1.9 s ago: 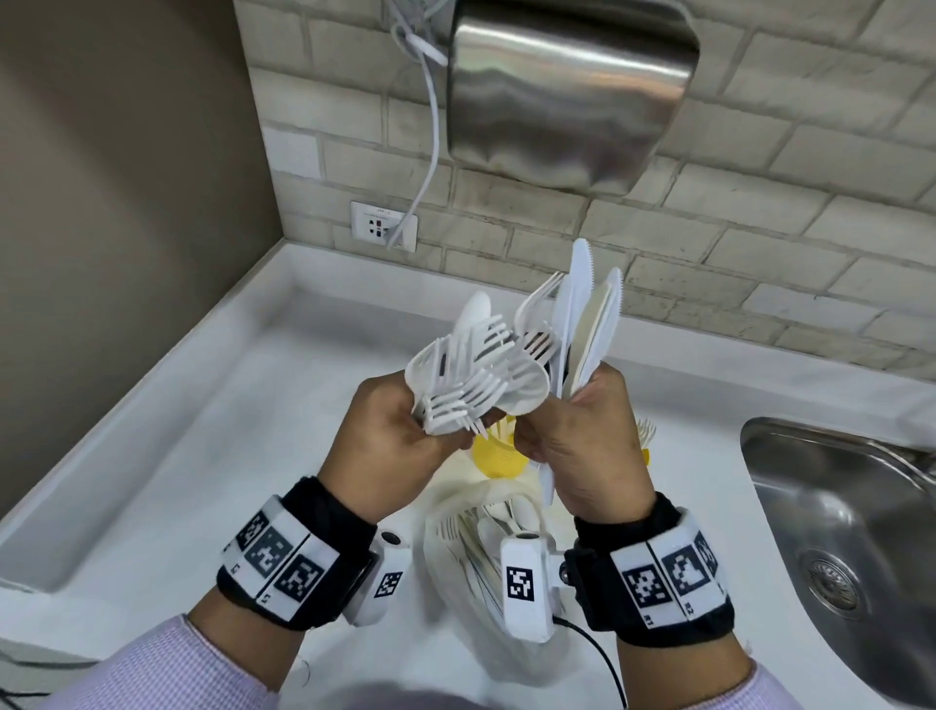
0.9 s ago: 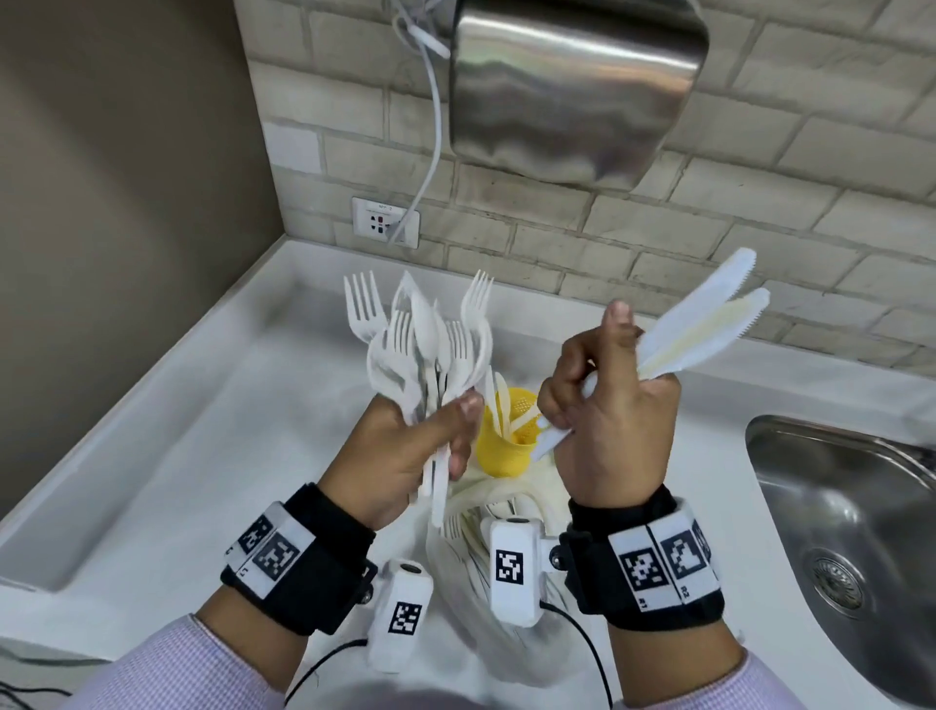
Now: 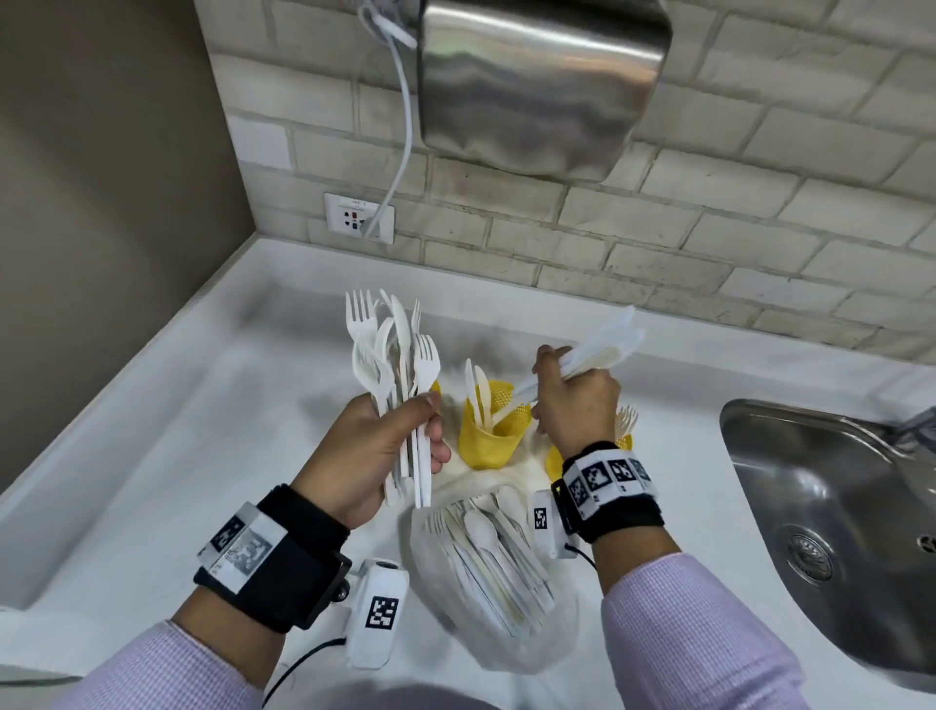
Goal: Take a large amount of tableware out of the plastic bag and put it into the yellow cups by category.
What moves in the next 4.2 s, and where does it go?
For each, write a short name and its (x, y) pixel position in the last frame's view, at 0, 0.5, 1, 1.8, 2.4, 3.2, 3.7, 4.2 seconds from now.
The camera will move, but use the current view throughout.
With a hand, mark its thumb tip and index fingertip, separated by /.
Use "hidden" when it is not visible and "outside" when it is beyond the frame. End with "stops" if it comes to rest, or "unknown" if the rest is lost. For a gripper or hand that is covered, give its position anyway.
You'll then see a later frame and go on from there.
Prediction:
bunch of white plastic knives: (573, 363) (489, 397) stops
bunch of white plastic cutlery with spoons: (401, 389) (408, 388) (425, 396) (412, 396) (405, 386) (402, 390) (405, 396) (408, 394)
bunch of white plastic forks: hidden hidden (480, 333) (617, 313) (497, 365) (481, 360) (483, 362) (495, 372)
left hand: (433, 400)/(438, 417) (444, 402)/(449, 422) (470, 417)/(489, 409) (451, 416)/(467, 416) (444, 392)/(454, 410) (439, 396)/(456, 406) (447, 409)/(457, 430) (451, 412)/(474, 380)
right hand: (549, 345)/(538, 380) (490, 376)/(517, 362) (491, 336)/(473, 347) (632, 256)/(630, 266) (453, 363)/(467, 357) (439, 364)/(432, 392) (462, 354)/(434, 390) (511, 322)/(450, 381)

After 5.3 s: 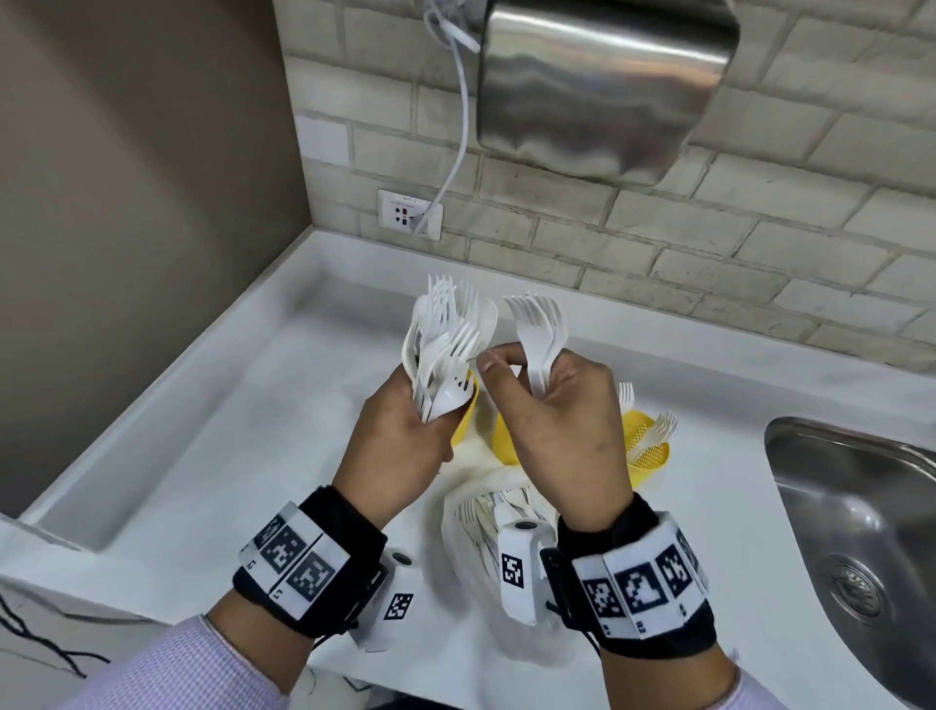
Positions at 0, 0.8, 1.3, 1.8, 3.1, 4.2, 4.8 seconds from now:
bunch of white plastic cutlery with spoons: (443, 363) (486, 387) (496, 381) (513, 402) (467, 384) (484, 386) (531, 389)
bunch of white plastic forks: (540, 348) (635, 340) (673, 351) (623, 360) (615, 346) (588, 375) (668, 374)
left hand: (465, 387)/(458, 386) (512, 411)/(498, 426) (518, 399)/(507, 422) (538, 431)/(523, 480) (491, 408)/(491, 426) (518, 418)/(514, 386) (576, 408)/(553, 442)
right hand: (492, 357)/(485, 371) (584, 334)/(576, 367) (672, 316)/(648, 326) (616, 333)/(589, 347) (603, 326)/(580, 350) (538, 379)/(542, 401) (639, 356)/(626, 369)

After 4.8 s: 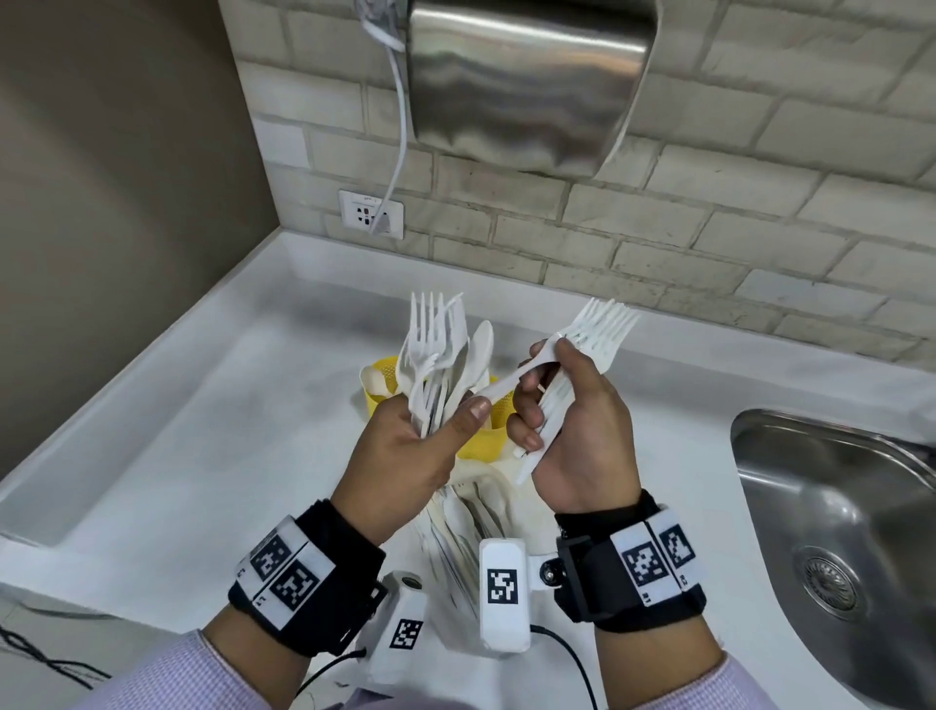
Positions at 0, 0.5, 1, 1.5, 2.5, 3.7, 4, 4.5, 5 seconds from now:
bunch of white plastic cutlery with spoons: (442, 381) (486, 387) (512, 398) (525, 376) (539, 375) (522, 380) (526, 384) (526, 393) (529, 393)
bunch of white plastic forks: (578, 363) (604, 354) (677, 298) (615, 299) (668, 269) (644, 319) (639, 317) (649, 319) (677, 310)
left hand: (482, 398)/(466, 433) (537, 410)/(523, 438) (561, 428)/(537, 451) (569, 411)/(559, 421) (580, 407)/(559, 429) (534, 395)/(528, 371) (539, 401)/(531, 381) (535, 411)/(530, 401) (542, 413)/(540, 394)
right hand: (552, 346)/(537, 359) (583, 319)/(554, 360) (620, 280)/(614, 314) (559, 318)/(553, 311) (647, 239)/(632, 250) (585, 335)/(578, 329) (580, 337)/(571, 344) (585, 346)/(571, 343) (601, 340)/(606, 341)

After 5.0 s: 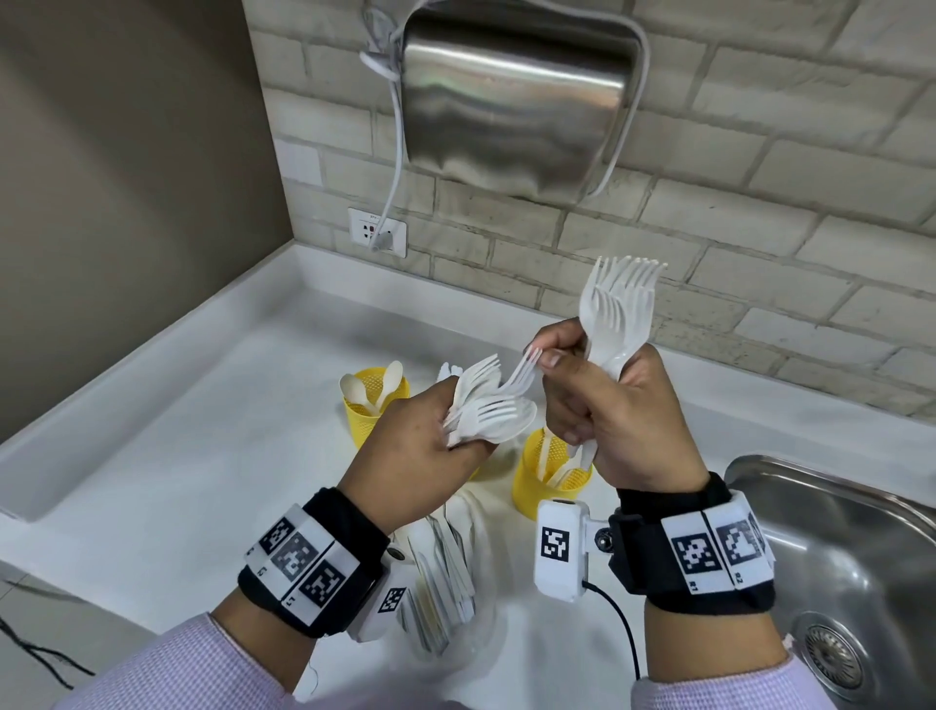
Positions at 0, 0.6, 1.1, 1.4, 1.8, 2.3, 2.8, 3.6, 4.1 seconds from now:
bunch of white plastic cutlery with spoons: (483, 408) (479, 395) (477, 395) (476, 399) stops
bunch of white plastic forks: (613, 331) (590, 345) (583, 339) (657, 326) (790, 330) (554, 358) (602, 336) (693, 352) (604, 301)
left hand: (494, 429)/(493, 410) (495, 389)/(508, 386) (506, 395)/(493, 382) (502, 397)/(479, 406) (516, 415)/(479, 402) (501, 420)/(465, 388) (488, 411)/(462, 390) (508, 421)/(497, 409) (525, 429)/(492, 446)
right hand: (541, 357)/(539, 356) (526, 356)/(534, 372) (520, 362)/(515, 352) (596, 311)/(585, 310) (719, 285)/(726, 306) (497, 383)/(503, 400) (543, 335)/(547, 341) (669, 315)/(660, 323) (536, 316)/(529, 317)

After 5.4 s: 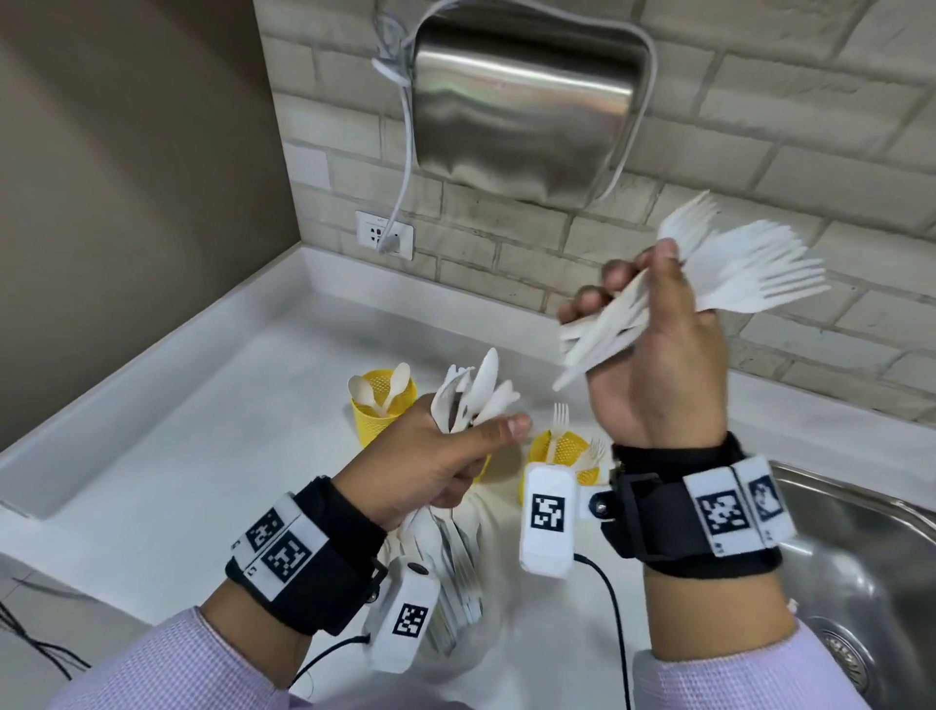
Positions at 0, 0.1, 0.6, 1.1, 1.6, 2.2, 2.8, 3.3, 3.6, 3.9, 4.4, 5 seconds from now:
bunch of white plastic cutlery with spoons: (471, 401) (463, 387) (448, 366) (465, 361) (487, 371) (475, 382) (476, 396) (488, 405) (492, 412) (494, 385) (466, 384) (452, 451)
bunch of white plastic forks: (695, 285) (768, 268) (513, 377) (586, 357) (629, 358) (725, 345) (572, 357) (593, 348) (598, 348) (589, 347) (636, 333) (558, 386)
left hand: (526, 417)/(479, 439) (501, 396)/(465, 423) (463, 396)/(439, 378) (467, 379)/(447, 365) (480, 399)/(461, 365) (511, 387)/(532, 383) (461, 335)/(519, 393) (487, 356)/(529, 435) (490, 357)/(515, 431) (520, 375)/(500, 406) (498, 391)/(480, 429) (486, 395)/(502, 431)
right hand: (654, 247)/(633, 270) (696, 226)/(677, 249) (454, 393)/(464, 390) (509, 356)/(513, 355) (547, 338)/(556, 340) (653, 311)/(659, 330) (507, 380)/(525, 412) (528, 353)/(519, 357) (531, 352)/(525, 377) (526, 350)/(535, 384) (565, 323)/(554, 351) (498, 377)/(500, 389)

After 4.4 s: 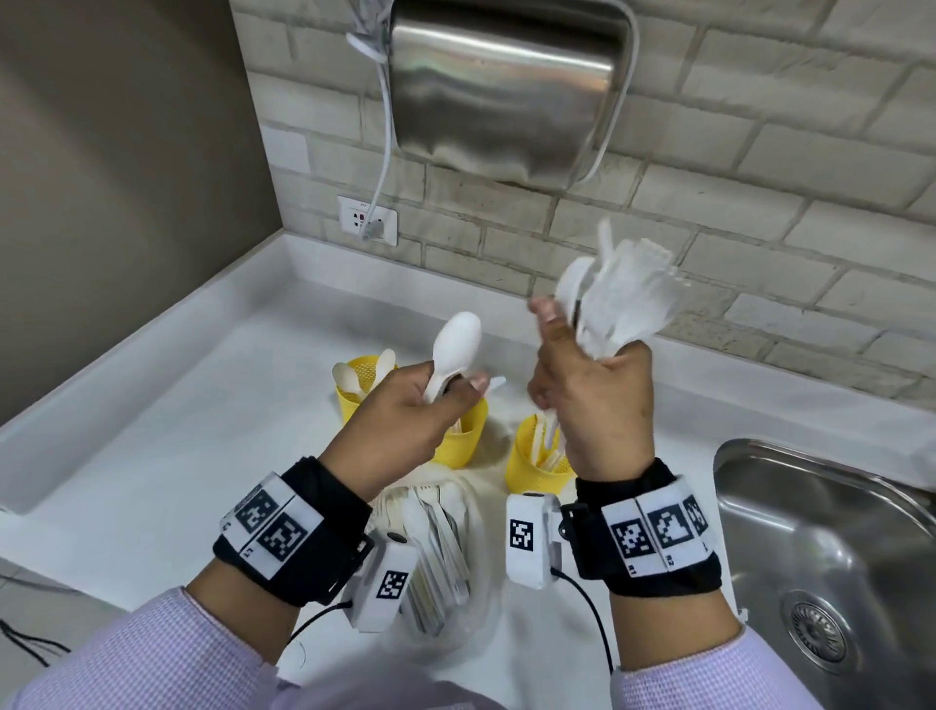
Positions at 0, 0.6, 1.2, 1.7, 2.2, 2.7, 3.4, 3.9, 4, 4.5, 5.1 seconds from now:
bunch of white plastic cutlery with spoons: (446, 366) (433, 434) (451, 327) (412, 346) (453, 372) (471, 376) (468, 367) (456, 397) stops
bunch of white plastic forks: (614, 310) (538, 366) (498, 377) (612, 377) (567, 392) (554, 410) (544, 424) (533, 439) stops
left hand: (479, 373)/(462, 411) (468, 378)/(483, 412) (522, 385)/(507, 337) (456, 348)/(424, 400) (487, 380)/(459, 428) (504, 386)/(523, 421) (483, 389)/(486, 388) (483, 391)/(469, 415) (485, 398)/(480, 417) (480, 395)/(496, 415) (476, 390)/(490, 407)
right hand: (544, 303)/(534, 331) (478, 358)/(481, 371) (468, 410)/(458, 420) (574, 354)/(570, 384) (538, 389)/(554, 380) (534, 392)/(591, 359) (512, 415)/(528, 388) (507, 349)/(496, 316) (496, 356)/(492, 324) (493, 347)/(498, 328) (481, 330)/(467, 325)

